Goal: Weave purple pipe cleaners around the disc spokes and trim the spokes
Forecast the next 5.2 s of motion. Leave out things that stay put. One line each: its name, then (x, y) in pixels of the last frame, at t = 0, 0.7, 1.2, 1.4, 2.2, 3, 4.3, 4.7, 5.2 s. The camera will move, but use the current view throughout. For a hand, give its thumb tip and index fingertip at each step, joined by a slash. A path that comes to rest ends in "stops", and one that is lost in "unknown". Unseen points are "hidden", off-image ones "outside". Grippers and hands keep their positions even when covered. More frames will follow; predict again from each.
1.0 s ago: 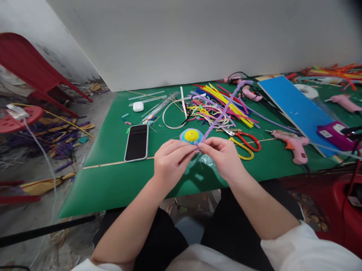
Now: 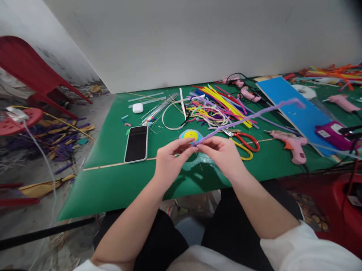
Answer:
purple pipe cleaner wound on thin wire spokes: (243, 120) (252, 149) (216, 109) (216, 111) (167, 120) (168, 121) (161, 131) (161, 128) (154, 125)
left hand: (196, 149)/(194, 141) (195, 146)/(192, 146) (197, 148)/(194, 149) (195, 146)/(192, 146) (194, 146)/(192, 144) (195, 151)/(188, 137) (193, 147)/(180, 139) stops
right hand: (197, 148)/(196, 145) (200, 147)/(196, 146) (200, 145)/(198, 149) (198, 148)/(197, 150) (196, 144)/(195, 147) (196, 151)/(196, 157) (196, 145)/(196, 148) (195, 148)/(196, 151) (196, 145)/(195, 147)

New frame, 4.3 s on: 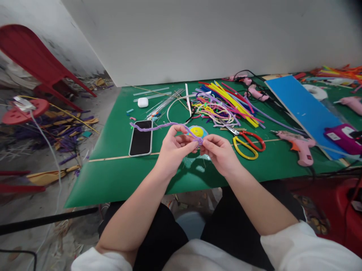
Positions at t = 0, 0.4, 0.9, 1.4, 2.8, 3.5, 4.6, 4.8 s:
purple pipe cleaner wound on thin wire spokes: (169, 125) (169, 122) (161, 118) (181, 116) (240, 107) (236, 141) (238, 127) (248, 122)
left hand: (200, 143)/(187, 134) (200, 144)/(188, 135) (200, 144)/(186, 134) (206, 151)/(198, 137) (201, 143)/(200, 137) (186, 134)/(184, 122) (197, 145)/(202, 141) (194, 144)/(203, 140)
right hand: (203, 141)/(202, 144) (202, 144)/(203, 147) (203, 141)/(202, 143) (201, 144)/(202, 144) (208, 137)/(209, 137) (202, 146)/(205, 149) (226, 124)/(227, 129) (230, 124)/(231, 128)

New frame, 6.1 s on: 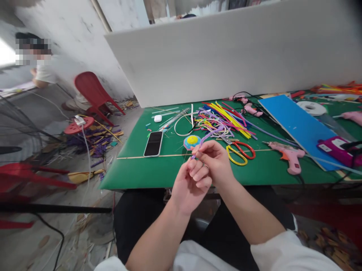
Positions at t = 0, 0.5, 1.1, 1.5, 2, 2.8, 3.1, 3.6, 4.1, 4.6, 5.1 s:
purple pipe cleaner wound on thin wire spokes: (204, 139) (243, 136) (194, 155) (202, 172) (204, 171) (193, 155) (180, 149) (188, 162) (190, 162) (189, 161) (188, 168)
left hand: (192, 158)/(193, 172) (191, 167)/(188, 159) (182, 170)/(187, 159) (194, 166)/(197, 159) (197, 164)/(202, 162) (189, 160)/(194, 152) (188, 163)/(193, 158) (189, 169)/(195, 168) (191, 165)/(193, 162) (190, 166)/(193, 163) (190, 161)/(190, 160)
right hand: (197, 153)/(202, 151) (196, 160)/(196, 159) (202, 170)/(200, 168) (218, 185)/(216, 185) (216, 181)/(213, 170) (197, 156)/(193, 159) (193, 157)/(193, 160) (193, 165)/(196, 170) (193, 162)/(193, 166) stops

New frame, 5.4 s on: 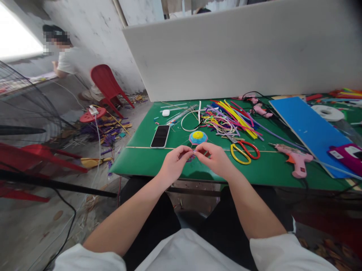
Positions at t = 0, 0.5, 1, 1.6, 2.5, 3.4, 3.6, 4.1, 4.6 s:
purple pipe cleaner wound on thin wire spokes: (192, 157) (186, 161) (154, 153) (181, 166) (178, 157) (185, 164) (186, 163) (183, 164) (179, 174)
left hand: (193, 152)/(193, 154) (188, 152)/(188, 156) (184, 160)/(190, 155) (191, 158)/(188, 160) (188, 153)/(189, 153) (186, 161)/(192, 159) (185, 161)/(191, 158) (186, 155)/(186, 154) (187, 157)/(184, 151)
right hand: (196, 153)/(195, 156) (198, 151)/(195, 155) (191, 156)/(192, 157) (193, 157)/(191, 158) (190, 152)/(189, 151) (190, 151)/(190, 155) (190, 152)/(189, 155) (189, 151)/(189, 153) (193, 152)/(190, 152)

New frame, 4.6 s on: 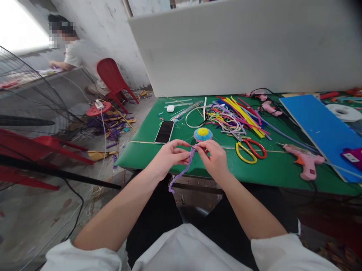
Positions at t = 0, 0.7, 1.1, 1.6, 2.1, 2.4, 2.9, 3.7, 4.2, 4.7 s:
purple pipe cleaner wound on thin wire spokes: (184, 170) (192, 152) (191, 153) (195, 155) (196, 151) (196, 152) (195, 161) (196, 165) (190, 157) (191, 155)
left hand: (192, 153)/(189, 147) (190, 148)/(192, 149) (190, 148)/(192, 147) (192, 149)/(192, 150) (194, 152)/(193, 146) (196, 156)/(193, 142) (192, 151)/(192, 148) (195, 151)/(194, 149) (197, 155)/(196, 156) (195, 156)/(196, 156)
right hand: (198, 148)/(195, 148) (195, 156)/(189, 152) (193, 156)/(190, 152) (196, 154)/(193, 153) (200, 152)/(196, 152) (201, 152)/(196, 151) (199, 151)/(196, 151) (199, 149)/(196, 151) (200, 151)/(198, 154) (199, 152)/(196, 154)

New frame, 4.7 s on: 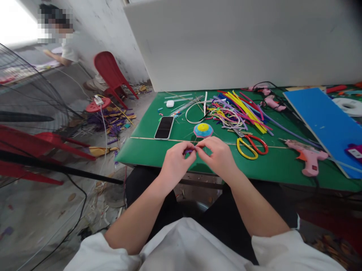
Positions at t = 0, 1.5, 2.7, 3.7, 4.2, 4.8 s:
purple pipe cleaner wound on thin wire spokes: (190, 151) (197, 143) (192, 166) (188, 160) (193, 141) (189, 138)
left hand: (194, 151)/(196, 151) (196, 147)/(197, 145) (196, 148)/(193, 147) (191, 145)/(186, 140) (189, 148)/(182, 139) (190, 157)/(194, 155)

